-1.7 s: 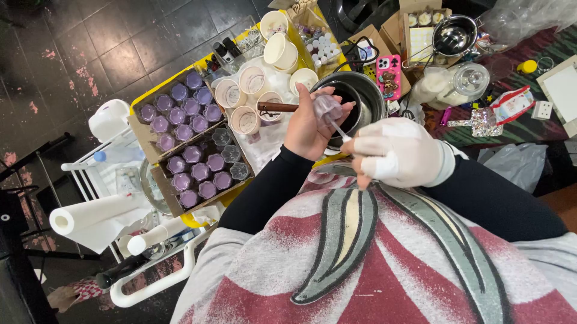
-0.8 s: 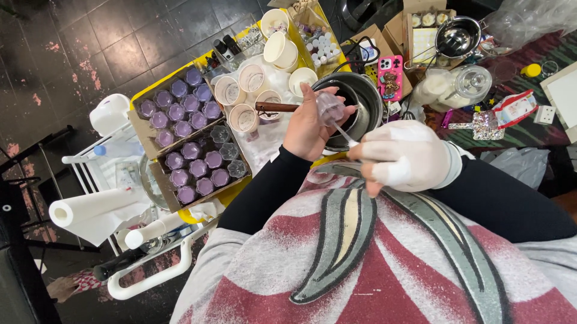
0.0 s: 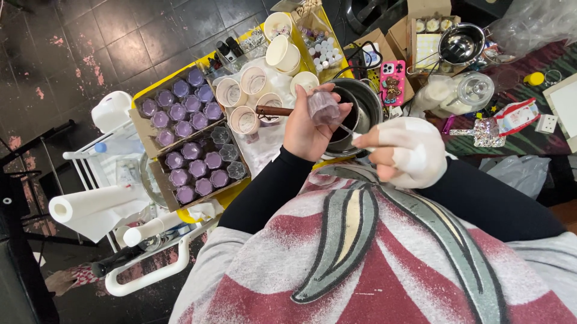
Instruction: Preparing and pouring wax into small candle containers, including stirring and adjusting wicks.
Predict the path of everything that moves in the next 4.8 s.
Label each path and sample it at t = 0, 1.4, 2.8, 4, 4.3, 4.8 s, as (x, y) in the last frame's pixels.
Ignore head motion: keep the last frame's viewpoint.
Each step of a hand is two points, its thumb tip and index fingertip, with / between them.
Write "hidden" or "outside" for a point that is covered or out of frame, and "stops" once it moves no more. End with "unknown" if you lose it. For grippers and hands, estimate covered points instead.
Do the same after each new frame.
white-handled metal stirring spoon: (355, 136) (354, 124) (352, 128) (354, 145) (360, 131) (354, 134)
left hand: (295, 87)/(330, 87) (313, 81)/(331, 83) (308, 92)/(326, 90) (306, 93)/(320, 91) stops
right hand: (367, 172)/(374, 157) (366, 179)/(374, 152) (364, 183)/(371, 155) (370, 203)/(376, 171) (376, 181)/(382, 157) (368, 185)/(372, 159)

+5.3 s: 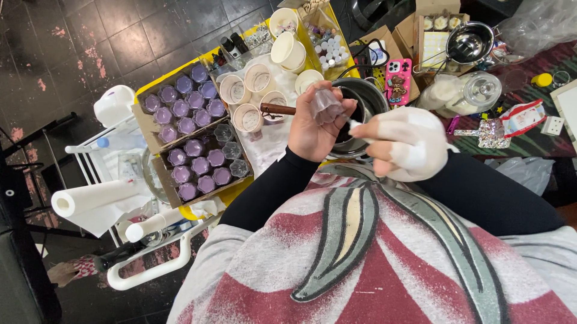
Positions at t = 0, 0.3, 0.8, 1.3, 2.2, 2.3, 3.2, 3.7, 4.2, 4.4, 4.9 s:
clear hexagonal candle container: (326, 105) (323, 106) (324, 107) (327, 104) (334, 104) (333, 105) (332, 103) (335, 103) (300, 109) (303, 118) (306, 121)
white-handled metal stirring spoon: (353, 124) (361, 143) (362, 134) (359, 122) (354, 124) (353, 141) (356, 145) (366, 147) (376, 112) (361, 108) (359, 110)
left hand: (309, 88)/(327, 87) (307, 87)/(324, 87) (309, 89)/(326, 89) (306, 83)/(334, 82) (319, 83)/(339, 84) (316, 84)/(337, 83) (309, 80)/(336, 81) (309, 81)/(338, 82) (273, 88)/(309, 90) (279, 94)/(312, 100) (283, 99)/(311, 102)
right hand: (366, 175)/(371, 150) (380, 201)/(383, 171) (379, 185)/(386, 159) (371, 182)/(380, 150) (362, 174)/(373, 151) (361, 195)/(369, 169) (366, 201)/(376, 174) (378, 207)/(387, 175) (398, 101)/(387, 108) (379, 95)/(371, 110) (374, 91)/(366, 105)

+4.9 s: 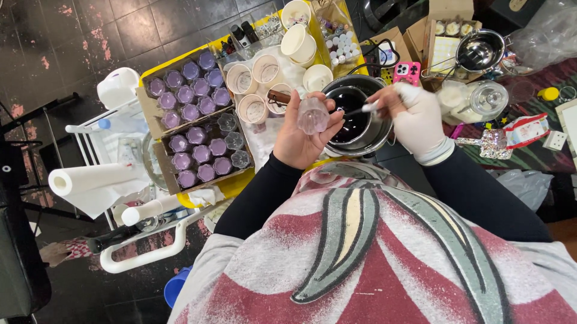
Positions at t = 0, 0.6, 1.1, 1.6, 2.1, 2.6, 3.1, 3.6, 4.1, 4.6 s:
clear hexagonal candle container: (313, 116) (299, 107) stops
white-handled metal stirring spoon: (368, 108) (373, 104) (377, 98) (372, 97) (367, 98) (370, 99) (371, 99) (374, 93) (371, 92) (377, 104)
left hand: (291, 92)/(319, 97) (272, 93)/(298, 81) stops
right hand: (384, 90)/(375, 104) (394, 87)/(383, 99) (403, 82)/(394, 97) (390, 79)/(380, 90) (392, 82)/(390, 100) (395, 79)/(384, 93) (399, 80)/(393, 97) (400, 77)/(394, 96) (401, 72)/(393, 93) (401, 100)/(397, 112)

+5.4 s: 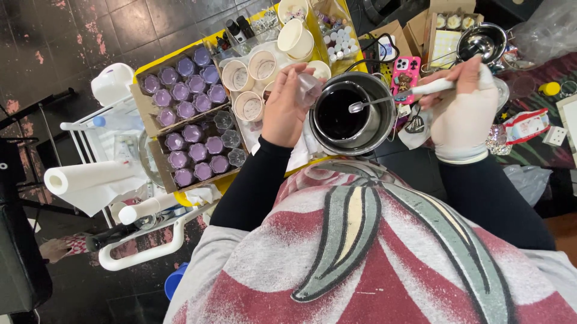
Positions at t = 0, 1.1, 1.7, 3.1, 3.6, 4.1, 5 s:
clear hexagonal candle container: (307, 89) (329, 95) (332, 97) (332, 102) (330, 102) (329, 102) (337, 97)
white-handled metal stirring spoon: (410, 92) (357, 135) (368, 126) (354, 130) (360, 140) (359, 129) (379, 121)
left hand: (290, 74)/(302, 67) (306, 75)/(325, 68) (309, 76)/(328, 73) (309, 82)/(330, 80) (306, 83)/(326, 81) (304, 83)/(324, 80) (320, 82)/(331, 65)
right hand: (481, 64)/(452, 82) (364, 192)/(372, 163) (379, 189)/(386, 154) (363, 183)/(369, 160) (371, 197)/(379, 168) (367, 185)/(379, 157) (390, 165)/(403, 147)

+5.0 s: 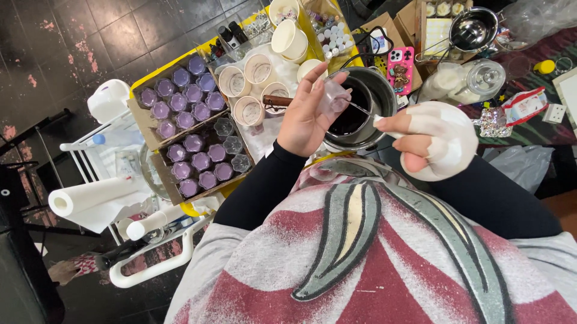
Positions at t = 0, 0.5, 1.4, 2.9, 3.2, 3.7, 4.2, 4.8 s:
white-handled metal stirring spoon: (376, 118) (354, 134) (352, 113) (361, 117) (369, 137) (368, 134) (367, 130) (356, 129)
left hand: (315, 83)/(325, 65) (308, 76)/(331, 75) (305, 77)/(334, 81) (312, 83)/(331, 83) (311, 81)/(330, 80) (311, 79)/(331, 80) (312, 81)/(332, 80) (306, 80)/(329, 81)
right hand: (390, 161)/(402, 143) (367, 190)/(374, 162) (363, 168)/(371, 140) (378, 158)/(386, 139) (387, 191)/(393, 160) (384, 184)/(392, 159) (386, 188)/(389, 156) (368, 178)/(377, 154)

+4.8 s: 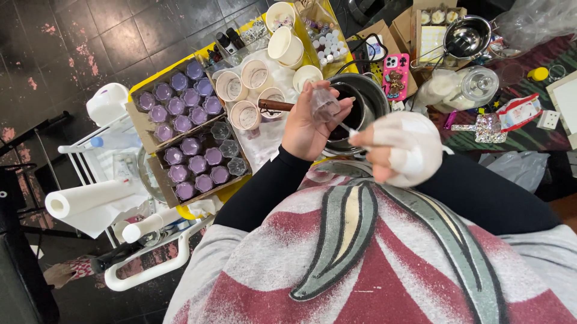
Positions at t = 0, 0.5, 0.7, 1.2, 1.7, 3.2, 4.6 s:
white-handled metal stirring spoon: (352, 132) (360, 139) (360, 126) (359, 134) (355, 126) (362, 139) (374, 129)
left hand: (304, 85)/(326, 85) (304, 85)/(325, 86) (297, 84)/(331, 73) (312, 86)/(333, 79) (312, 87)/(334, 80) stops
right hand: (364, 180)/(373, 157) (379, 193)/(383, 161) (370, 187)/(379, 155) (376, 193)/(384, 162) (366, 184)/(376, 153) (371, 194)/(381, 167) (389, 169)/(401, 151)

